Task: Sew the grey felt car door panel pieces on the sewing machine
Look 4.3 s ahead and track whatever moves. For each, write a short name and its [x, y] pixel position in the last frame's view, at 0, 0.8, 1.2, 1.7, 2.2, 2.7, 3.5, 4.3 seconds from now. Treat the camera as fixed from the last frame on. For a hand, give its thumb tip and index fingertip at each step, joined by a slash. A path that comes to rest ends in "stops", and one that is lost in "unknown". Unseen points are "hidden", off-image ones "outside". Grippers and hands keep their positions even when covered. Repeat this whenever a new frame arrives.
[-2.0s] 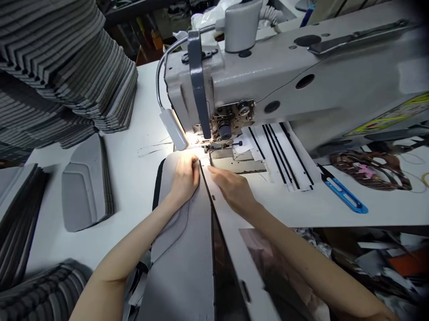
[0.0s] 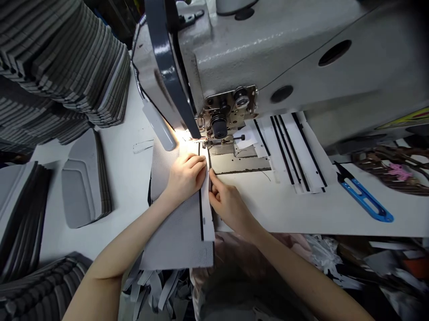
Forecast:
long grey felt panel assembly: [176, 212] [172, 191] [164, 174] [162, 164] [163, 161] [161, 159] [162, 159] [160, 149]
white strip with black edge: [206, 192] [205, 178] [205, 165] [206, 161] [204, 153] [204, 154] [204, 153] hidden
left hand: [205, 167]/[208, 168] [205, 159]/[207, 163] [206, 167]/[207, 170] [204, 155]/[203, 160] [206, 163]/[206, 167] [203, 170]/[207, 172] [199, 158]/[207, 157] [192, 150]/[202, 150]
right hand: [212, 192]/[206, 170] [210, 196]/[207, 172] [209, 194]/[214, 164] [208, 177]/[216, 149] [210, 171]/[218, 141] [211, 173]/[211, 159] [217, 171]/[211, 174] [215, 165]/[204, 159]

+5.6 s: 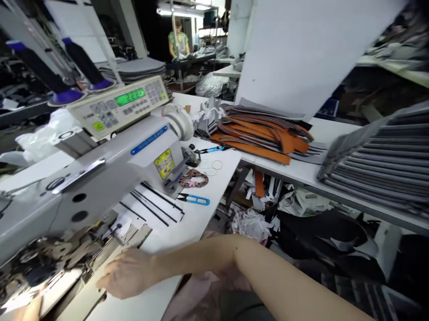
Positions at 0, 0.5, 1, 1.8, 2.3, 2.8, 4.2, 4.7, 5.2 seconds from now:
orange leather strip: hidden hidden hidden [263, 150] hidden hidden outside outside outside

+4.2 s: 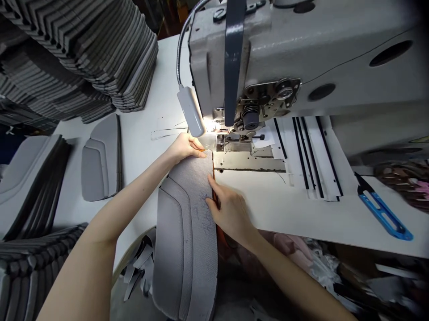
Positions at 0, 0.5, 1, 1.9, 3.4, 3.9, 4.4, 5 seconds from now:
small grey felt panel with black face: [188, 232] [187, 222] [190, 213] [191, 217] [191, 223] [192, 210] [192, 196] [190, 192]
white strip with black edge: hidden hidden hidden hidden [220, 217] [219, 205] [220, 200] [222, 196]
left hand: [208, 159]/[201, 150] [214, 152]/[205, 139] [217, 144]/[210, 139] [215, 156]/[226, 150] [221, 161]/[227, 161] [219, 152]/[225, 153] [216, 189]/[228, 176] [221, 192]/[231, 176]
right hand: [210, 198]/[207, 175] [212, 190]/[210, 170] [218, 183]/[215, 166] [245, 170]/[245, 163] [217, 247]/[216, 261] [224, 243]/[219, 224] [225, 249]/[225, 214] [227, 245]/[229, 212]

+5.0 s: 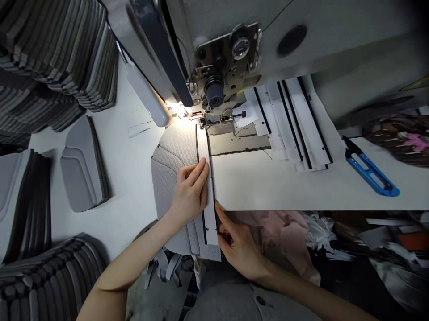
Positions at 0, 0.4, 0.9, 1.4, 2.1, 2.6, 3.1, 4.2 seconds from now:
small grey felt panel with black face: [174, 187] [173, 179] [171, 174] [167, 160] [165, 150] [164, 147] [163, 142] [169, 133]
white strip with black edge: [208, 185] [205, 177] [203, 170] [202, 162] [202, 152] [202, 148] [201, 137] [200, 132]
left hand: [206, 181]/[213, 163] [202, 172]/[212, 153] [200, 160]/[211, 144] [199, 157]/[210, 143] [198, 151]/[209, 138] [200, 149]/[208, 140] [199, 145]/[205, 146] [193, 137]/[201, 137]
right hand: [220, 231]/[216, 200] [218, 224]/[212, 193] [215, 212]/[206, 182] [209, 195]/[206, 171] [205, 188]/[205, 165] [205, 172]/[206, 149] [207, 156]/[213, 128] [213, 143]/[206, 145]

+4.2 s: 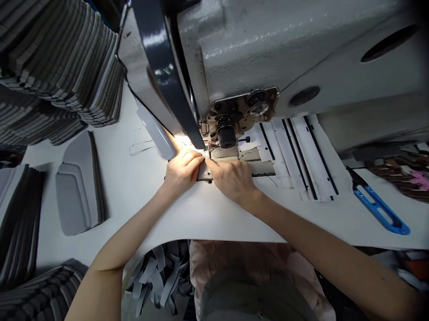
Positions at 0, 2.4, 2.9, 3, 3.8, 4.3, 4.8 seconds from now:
small grey felt panel with black face: [173, 155] [139, 220] [137, 261] [122, 255] [139, 249] [145, 231] [147, 218]
orange leather strip: hidden [155, 202] [142, 174] hidden hidden hidden hidden
long grey felt panel: [9, 185] outside [44, 265] [119, 283] [173, 279] [182, 248] [181, 264]
left hand: [198, 161]/[206, 161] outside [119, 245]/[134, 222] unknown
right hand: [218, 166]/[210, 167] [133, 192]/[126, 169] [133, 191]/[145, 184] [142, 209]/[156, 192] [203, 199]/[202, 203] [212, 189]/[209, 192] [212, 188]/[207, 188]

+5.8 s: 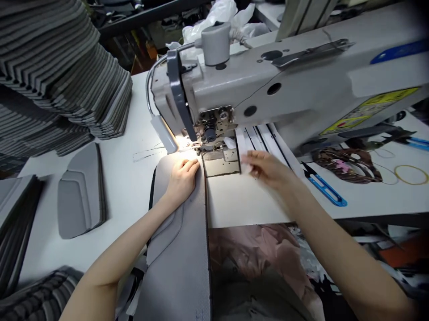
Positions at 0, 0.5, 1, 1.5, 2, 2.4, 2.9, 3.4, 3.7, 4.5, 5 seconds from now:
long grey felt panel: [178, 245] [179, 246] [178, 245] [177, 240] [177, 232] [176, 220] [174, 211] [174, 198] [173, 191] [167, 179] [164, 174]
white strip with black edge: [243, 152] [248, 217] [216, 233] [209, 228] [208, 217] [205, 208] [202, 195] [201, 186] [202, 182] [201, 172] [200, 164]
left hand: [192, 169]/[202, 164] [187, 167]/[189, 167] [198, 175]/[204, 172] [197, 177]/[203, 172] [198, 166]/[202, 167] [199, 165]/[201, 167] [200, 169]/[203, 170] [202, 168]/[203, 172] [201, 166]/[203, 170] [199, 162]/[201, 165] [203, 177]/[206, 177]
right hand: [235, 157]/[240, 163] [205, 169]/[198, 168] [204, 172]/[203, 176] [210, 207]/[202, 186] [209, 197]/[200, 179] [208, 191]/[202, 178] [207, 194]/[199, 175] [210, 201]/[203, 177] [210, 193]/[202, 170] [204, 191]/[210, 164] [206, 185]/[209, 158]

